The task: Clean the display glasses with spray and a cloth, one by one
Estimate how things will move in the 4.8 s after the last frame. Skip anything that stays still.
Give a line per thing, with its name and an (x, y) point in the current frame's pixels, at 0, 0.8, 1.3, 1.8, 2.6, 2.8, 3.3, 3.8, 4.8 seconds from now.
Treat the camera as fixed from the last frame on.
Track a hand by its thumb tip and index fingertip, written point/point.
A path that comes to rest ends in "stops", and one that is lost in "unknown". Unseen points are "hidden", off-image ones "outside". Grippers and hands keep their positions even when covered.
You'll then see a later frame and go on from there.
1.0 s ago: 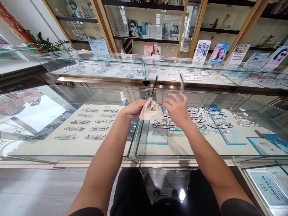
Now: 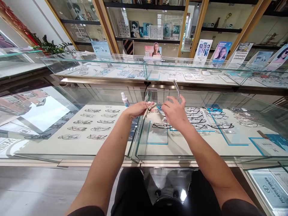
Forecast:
beige cleaning cloth: (153, 110) (152, 118) (154, 116) (154, 118) (138, 113) (134, 112) stops
black-framed glasses: (160, 109) (154, 117) (147, 124) (153, 112) (165, 95) (164, 99) (163, 100) (166, 99) (161, 94)
left hand: (156, 105)/(152, 110) (158, 107)/(158, 112) (159, 120)/(160, 117) (160, 108)/(158, 111) (149, 97)/(143, 87) (168, 109)/(158, 92) (167, 106)/(156, 95) (161, 100)/(152, 92) (156, 98)/(146, 90)
right hand: (167, 109)/(162, 111) (156, 118)/(154, 119) (155, 121)/(153, 124) (159, 113)/(154, 114) (181, 96)/(175, 94) (176, 98)/(171, 98) (173, 101)/(168, 100) (173, 101)/(178, 90) (172, 99)/(176, 92)

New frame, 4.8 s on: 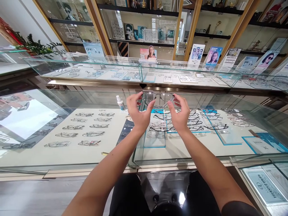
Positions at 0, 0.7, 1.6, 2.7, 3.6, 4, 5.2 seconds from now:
left hand: (154, 101)/(143, 93) (154, 100)/(146, 94) (154, 101)/(147, 95) (155, 102)/(148, 96) (154, 101)/(147, 95) (155, 102)/(148, 95) (156, 102)/(144, 95)

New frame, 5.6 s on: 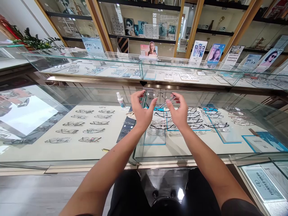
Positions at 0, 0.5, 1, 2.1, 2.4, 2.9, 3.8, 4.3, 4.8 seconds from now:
black-framed glasses: (159, 97) (161, 95) (160, 95) (158, 96) (158, 96) (164, 101) (171, 102) (198, 103) (220, 118)
left hand: (156, 99)/(145, 92) (157, 100)/(146, 92) (157, 100)/(144, 92) (157, 100)/(145, 92) (157, 100)/(146, 90) (164, 107)/(157, 95) (152, 102)/(145, 94) stops
right hand: (167, 100)/(171, 94) (168, 101)/(171, 92) (168, 101)/(170, 92) (174, 95)/(167, 93) (174, 95)/(170, 92) (165, 102)/(164, 104) (173, 99)/(172, 100) (199, 102)/(201, 102) (223, 114)/(227, 118)

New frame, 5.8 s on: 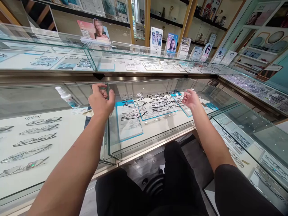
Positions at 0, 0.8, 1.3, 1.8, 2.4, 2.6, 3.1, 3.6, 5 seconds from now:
thin metal-framed glasses: hidden (180, 92) (153, 84) (134, 92) (130, 94) (129, 95) (133, 93) (130, 92) (144, 79)
left hand: (112, 92)/(106, 87) (110, 92)/(106, 87) (119, 94)/(117, 100) (137, 99)/(137, 97) (133, 97)/(129, 99) (132, 96)/(129, 99) (119, 91)/(119, 93) (110, 90)/(108, 85) (110, 91)/(94, 76)
right hand: (186, 90)/(186, 92) (183, 85)/(183, 86) (159, 76)/(160, 76) (147, 83)/(147, 86) (138, 89)/(138, 92) (133, 94)/(133, 96) (135, 93)/(136, 97) (134, 93)/(136, 97) (145, 82)/(145, 84)

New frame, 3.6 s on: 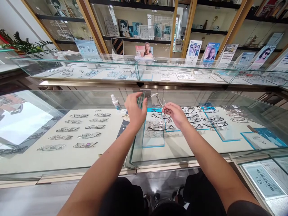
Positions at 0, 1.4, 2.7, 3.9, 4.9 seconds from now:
thin metal-framed glasses: (161, 104) (177, 93) (165, 100) (168, 100) (169, 101)
small white spray bottle: (116, 103) (116, 103) (144, 106) (154, 110) (109, 103)
left hand: (145, 100)/(145, 96) (145, 101)/(136, 88) (133, 91)/(145, 109) (161, 108)/(155, 114) (114, 104)/(110, 100)
right hand: (165, 106)/(166, 109) (177, 97)/(177, 99) (166, 106)/(168, 108) (168, 102)/(169, 105) (170, 102)/(172, 104)

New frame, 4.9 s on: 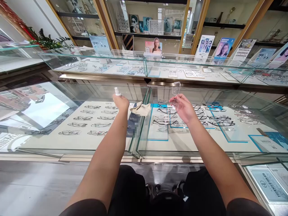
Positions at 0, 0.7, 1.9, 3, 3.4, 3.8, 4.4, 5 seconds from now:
beige cleaning cloth: (140, 109) (140, 109) (150, 95) (164, 99) (163, 99) (168, 96) (165, 99) (166, 99)
thin metal-framed glasses: (175, 96) (176, 95) (172, 96) (167, 100) (166, 101) (167, 102) (164, 103) (163, 103)
left hand: (123, 97)/(119, 93) (129, 91)/(124, 86) (148, 91)/(147, 89) (163, 96)/(159, 96) (166, 98)/(166, 99) (168, 101)/(168, 98) (163, 96)/(166, 98) (162, 95)/(165, 100)
right hand: (176, 96)/(178, 99) (177, 96)/(178, 99) (173, 99)/(174, 101) (167, 103)/(169, 106) (166, 104)/(167, 107) (166, 104)/(166, 107) (165, 106)/(165, 109) (165, 107)/(165, 109)

